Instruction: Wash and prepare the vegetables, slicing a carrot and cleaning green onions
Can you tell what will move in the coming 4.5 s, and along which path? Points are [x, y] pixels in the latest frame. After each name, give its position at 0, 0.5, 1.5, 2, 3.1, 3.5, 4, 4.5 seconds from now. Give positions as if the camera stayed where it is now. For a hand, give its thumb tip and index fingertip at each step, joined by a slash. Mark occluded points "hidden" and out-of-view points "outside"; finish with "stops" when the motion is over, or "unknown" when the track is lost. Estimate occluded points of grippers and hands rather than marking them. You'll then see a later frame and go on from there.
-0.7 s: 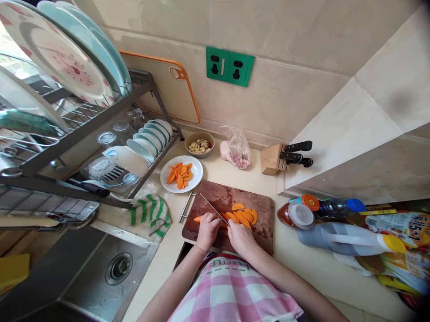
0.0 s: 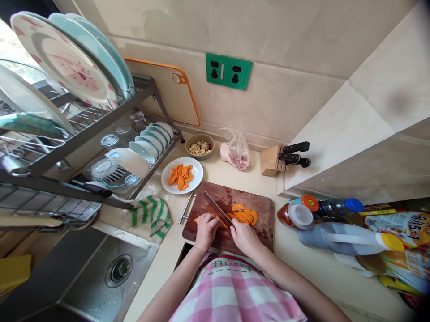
cleaver with black handle: [218, 207] [218, 208] [215, 207] [212, 208] [218, 205] [229, 211] [231, 218] [230, 219]
peeled carrot: [210, 222] [211, 223] [210, 222] [214, 224] [216, 223] [227, 224] stops
left hand: [220, 222]/[222, 224] [220, 221]/[222, 224] [218, 222]/[221, 223] [217, 221]/[219, 223] [217, 223]/[218, 220] [230, 223]/[230, 224] stops
right hand: [233, 227]/[232, 228] [232, 226]/[231, 228] [229, 226]/[228, 226] [227, 226]/[226, 226] [229, 224]/[229, 225] [243, 229]/[243, 232] [245, 236]/[243, 238] [246, 238]/[244, 240]

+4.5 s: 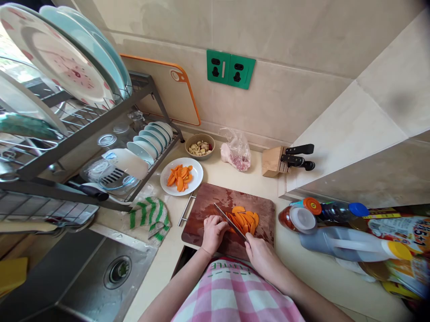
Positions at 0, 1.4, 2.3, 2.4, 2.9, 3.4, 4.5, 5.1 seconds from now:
cleaver with black handle: [230, 222] [226, 214] [220, 213] [220, 212] [221, 216] [222, 217] [216, 215] [215, 213]
left hand: [229, 226]/[229, 227] [226, 225]/[228, 227] [224, 224]/[226, 227] [223, 224]/[225, 225] [222, 223]/[224, 225] [221, 223]/[224, 226] stops
right hand: [247, 242]/[244, 244] [241, 233]/[239, 236] [234, 231]/[233, 232] [234, 231]/[233, 232] [237, 235]/[236, 235] [238, 237]/[237, 238] [233, 234]/[232, 235] [230, 231]/[229, 232]

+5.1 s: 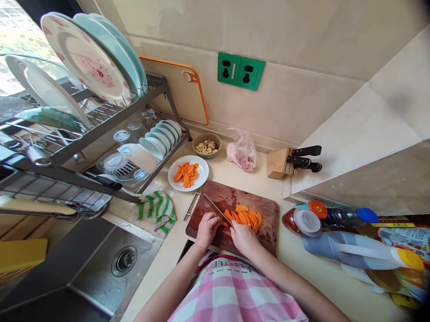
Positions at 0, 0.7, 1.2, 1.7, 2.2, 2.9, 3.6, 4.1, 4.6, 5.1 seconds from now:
cleaver with black handle: [218, 210] [219, 209] [220, 209] [217, 210] [216, 210] [215, 211] [215, 214] [216, 214] [215, 211] [247, 226]
left hand: [221, 221]/[224, 222] [220, 220]/[222, 222] [219, 221]/[221, 222] [217, 221]/[220, 222] [216, 221]/[219, 221] [215, 222]/[219, 221] [214, 221]/[218, 222] [214, 221]/[218, 222] [213, 222]/[217, 223] [222, 214]/[225, 213]
right hand: [232, 228]/[231, 229] [233, 228]/[232, 229] [233, 228]/[232, 229] [231, 228]/[230, 229] [230, 227]/[230, 229] [232, 229]/[230, 230] [230, 230]/[230, 231] [234, 231]/[231, 231] [229, 229]/[228, 230] [255, 241]/[254, 240]

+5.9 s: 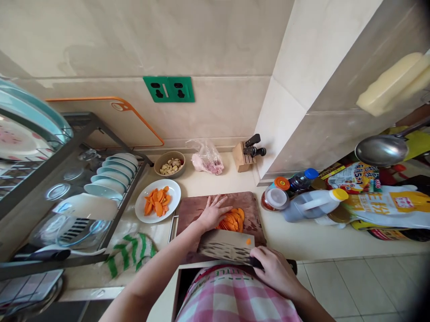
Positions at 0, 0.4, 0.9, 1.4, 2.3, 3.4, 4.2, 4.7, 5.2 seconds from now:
cleaver with black handle: [230, 247] [263, 228] [251, 223] [237, 234] [190, 216] [180, 206] [178, 205] [185, 205] [205, 203]
pile of carrot slices: [232, 221] [232, 222] [233, 218] [225, 218] [175, 196] [153, 198] [151, 200] [162, 199] [157, 197]
left hand: [225, 215]/[232, 208] [229, 223]/[220, 207] [244, 226]/[227, 207] [237, 224]/[227, 211] [187, 199]/[182, 189] [181, 203]/[180, 189] [174, 193]/[176, 186] [153, 197]/[151, 191] [167, 198]/[165, 190]
right hand: [260, 265]/[252, 262] [274, 248]/[274, 251] [261, 238]/[259, 236] [243, 240]/[244, 241] [189, 218]/[193, 218] [177, 209]/[180, 208] [181, 213]/[186, 212] [191, 214]/[194, 214] [212, 214]/[217, 216]

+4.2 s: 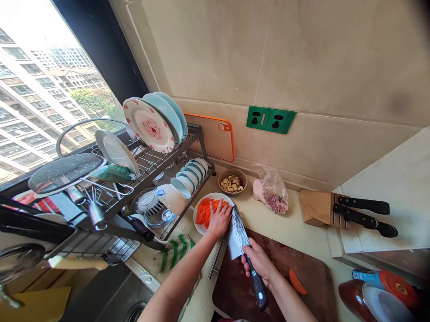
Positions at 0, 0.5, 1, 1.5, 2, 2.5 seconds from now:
cleaver with black handle: [238, 235] [246, 240] [268, 250] outside [312, 315] [292, 303]
single carrot slice: [297, 282] [297, 282] [298, 283] [298, 284] [283, 274] [272, 264]
left hand: [231, 214]/[233, 206] [213, 209]/[211, 201] [225, 217]/[224, 207] [292, 284]/[299, 272] [288, 286]/[288, 265] [275, 276]/[278, 256]
right hand: [240, 247]/[244, 248] [252, 257]/[253, 256] [280, 275]/[280, 277] outside outside outside

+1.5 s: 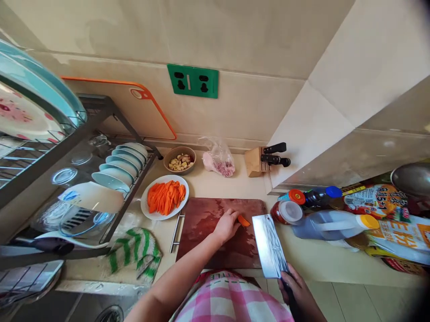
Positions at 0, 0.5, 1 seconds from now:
cleaver with black handle: [269, 247] [253, 236] [240, 236]
single carrot slice: [243, 221] [233, 220] [224, 217]
left hand: [238, 223]/[243, 213] [237, 226]/[236, 212] [226, 224]/[227, 209]
right hand: [279, 269]/[278, 271] [265, 257]/[262, 255] [249, 253]/[247, 252]

